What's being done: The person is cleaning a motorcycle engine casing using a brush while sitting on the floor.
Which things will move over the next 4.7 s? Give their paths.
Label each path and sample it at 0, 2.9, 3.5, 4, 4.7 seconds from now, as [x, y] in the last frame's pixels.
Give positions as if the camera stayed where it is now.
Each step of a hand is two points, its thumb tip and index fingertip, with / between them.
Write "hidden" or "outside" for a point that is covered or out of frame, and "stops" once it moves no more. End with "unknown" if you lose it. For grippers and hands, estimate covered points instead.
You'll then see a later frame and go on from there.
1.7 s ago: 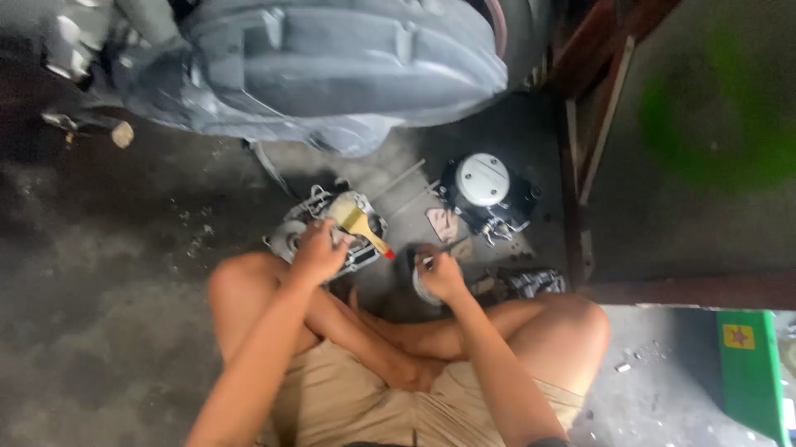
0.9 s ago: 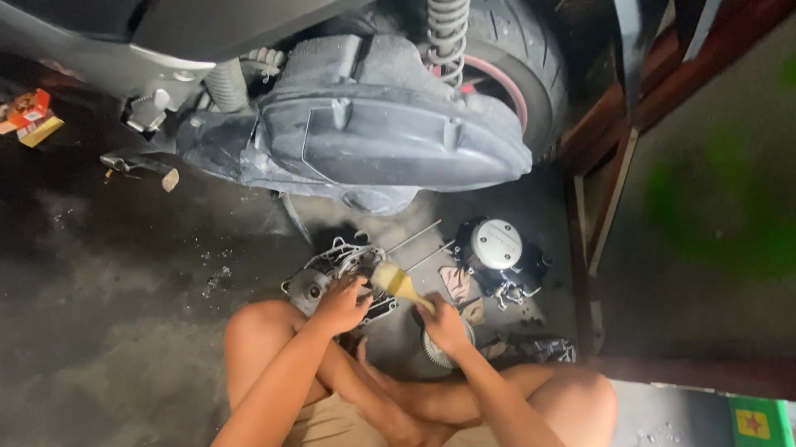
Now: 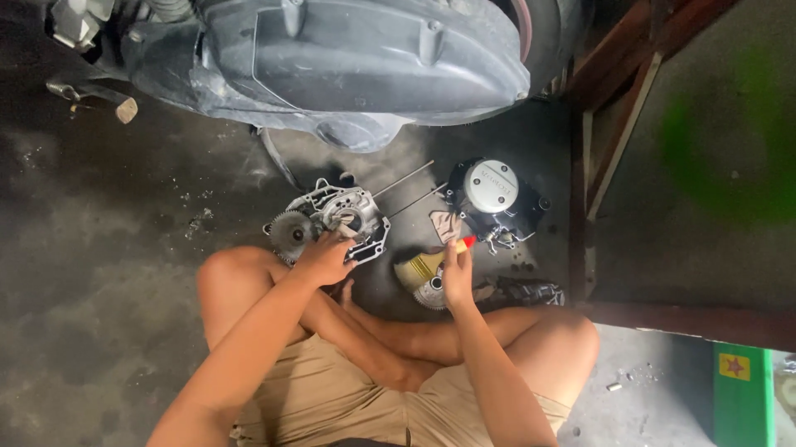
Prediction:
yellow paintbrush with red tip: [432, 262] [399, 224] [405, 245] [404, 255] [401, 252]
silver engine casing with two long studs: [338, 223] [331, 209] [341, 229] [345, 241] [344, 236]
grey toothed metal gear: [292, 233] [292, 233] [292, 233] [287, 251] [278, 246]
left hand: [355, 264]/[351, 247] outside [352, 293]/[353, 274] [351, 295]/[351, 279] [353, 283]/[351, 272]
right hand: [450, 243]/[450, 239] [389, 200]/[391, 191] [407, 213]/[404, 216] [410, 233]/[408, 230] [403, 226]/[411, 223]

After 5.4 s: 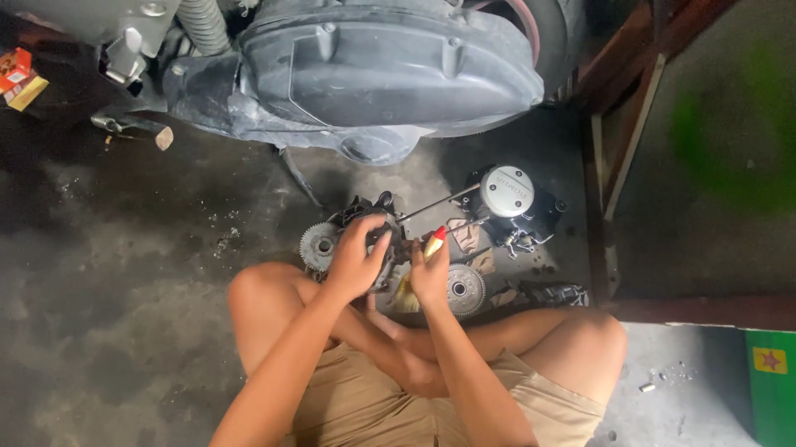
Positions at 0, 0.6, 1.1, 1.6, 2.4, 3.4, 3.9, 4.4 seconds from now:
yellow paintbrush with red tip: [420, 267] [416, 261] [403, 254] [405, 244] [416, 207] [405, 223] [380, 221] [439, 265]
silver engine casing with two long studs: [363, 246] [364, 247] [359, 250] [378, 246] [400, 241] [386, 250] [386, 246] [375, 245]
grey toothed metal gear: [322, 246] [331, 259] [330, 267] hidden hidden [404, 244] [409, 255] [405, 252]
left hand: [390, 236]/[384, 220] [425, 201]/[418, 217] [408, 195]/[408, 207] [378, 190]/[383, 208] [386, 219]/[392, 234] [401, 246]/[380, 210] [384, 248]/[362, 224] [354, 237]/[335, 221]
right hand: [414, 243]/[420, 239] [409, 241]/[416, 238] [394, 235]/[399, 235] [391, 235]/[395, 233] [411, 206]/[407, 199] [404, 227]/[391, 205] [382, 226]/[366, 204] [429, 258]/[435, 252]

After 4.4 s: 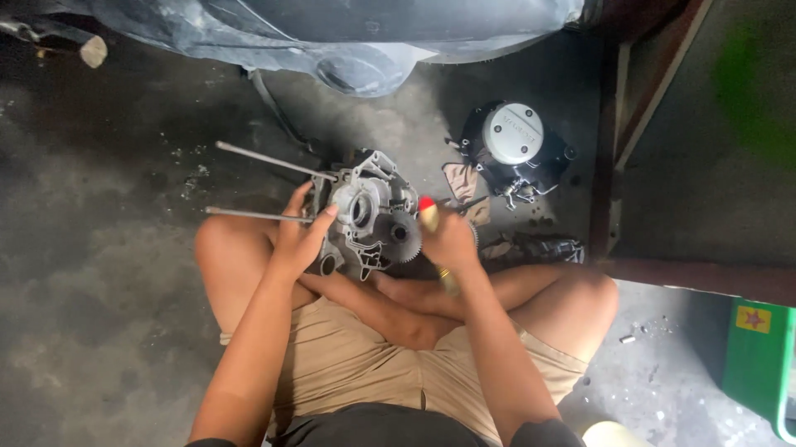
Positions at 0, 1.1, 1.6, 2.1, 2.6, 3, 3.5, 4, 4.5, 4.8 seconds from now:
yellow paintbrush with red tip: [434, 233] [457, 230] [449, 232] [450, 237] [456, 197] [397, 205] [394, 216] [374, 228] [389, 217] [377, 228]
grey toothed metal gear: [398, 235] [439, 226] [438, 228] [438, 232] [447, 234] stops
left hand: [338, 206]/[315, 183] [322, 197]/[302, 184] [344, 210]/[315, 186] [351, 216]/[320, 186] [347, 210]/[315, 183] [349, 209]/[316, 182] [344, 218]/[315, 175] [335, 210]/[312, 174] [336, 214]/[311, 182] [342, 209]/[310, 174]
right hand: [424, 225]/[430, 217] [443, 232]/[453, 214] [440, 238]/[449, 219] [439, 248]/[448, 225] [438, 189]/[430, 180] [394, 199]/[390, 186] [384, 221]/[382, 208] [364, 238]/[357, 235] [382, 224]/[374, 226] [374, 228]/[362, 230]

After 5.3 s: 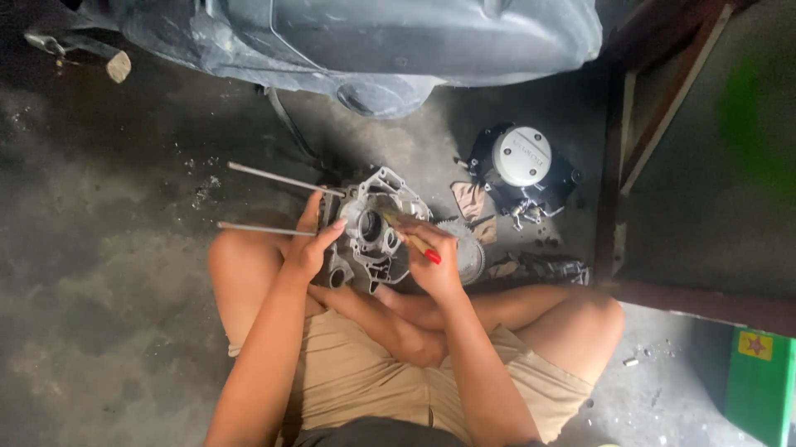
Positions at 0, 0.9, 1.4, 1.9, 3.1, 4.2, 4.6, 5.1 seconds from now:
yellow paintbrush with red tip: [412, 233] [418, 242] [406, 246] [414, 247] [419, 224] stops
left hand: [354, 224]/[325, 189] [355, 220]/[331, 181] [359, 215]/[330, 179] [366, 221]/[331, 183] [365, 229]/[341, 185] stops
right hand: [403, 232]/[395, 233] [407, 237]/[408, 232] [394, 247]/[398, 233] [402, 245]/[409, 230] [425, 218]/[422, 212] [435, 218]/[432, 222] [425, 214]/[424, 216] [420, 219]/[424, 213]

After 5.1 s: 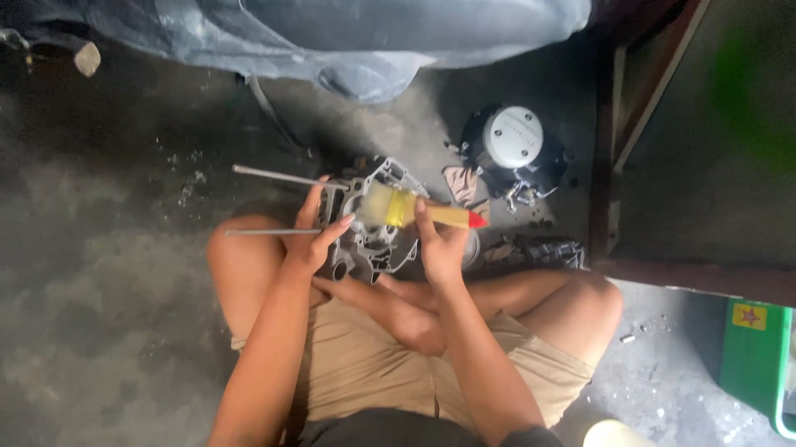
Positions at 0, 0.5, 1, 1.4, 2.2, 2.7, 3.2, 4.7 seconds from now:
yellow paintbrush with red tip: [420, 211] [419, 213] [419, 203] [421, 197] [410, 212] [413, 212] [420, 227] [400, 241]
right hand: [415, 207]/[419, 200] [420, 207]/[421, 208] [420, 193]/[420, 198] [420, 187]/[417, 190] [407, 203]/[408, 205] [416, 202]/[412, 209] [410, 226]/[405, 215] [374, 274]/[385, 233]

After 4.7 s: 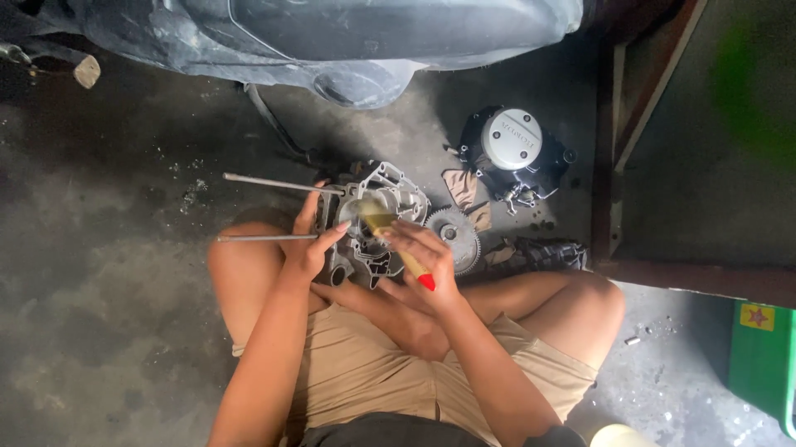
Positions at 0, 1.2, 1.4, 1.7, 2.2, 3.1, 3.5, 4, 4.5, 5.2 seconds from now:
yellow paintbrush with red tip: [398, 245] [384, 249] [388, 244] [411, 227] [410, 220] [416, 200] [413, 211] [411, 222] [414, 208] [411, 207]
right hand: [372, 278]/[383, 238] [365, 276]/[365, 244] [368, 276]/[372, 244] [410, 230]/[404, 222] [400, 218]/[398, 214] [413, 193]/[412, 188] [417, 201]/[417, 200] [412, 213]/[414, 212] [415, 201]/[413, 201] [412, 197]/[410, 199]

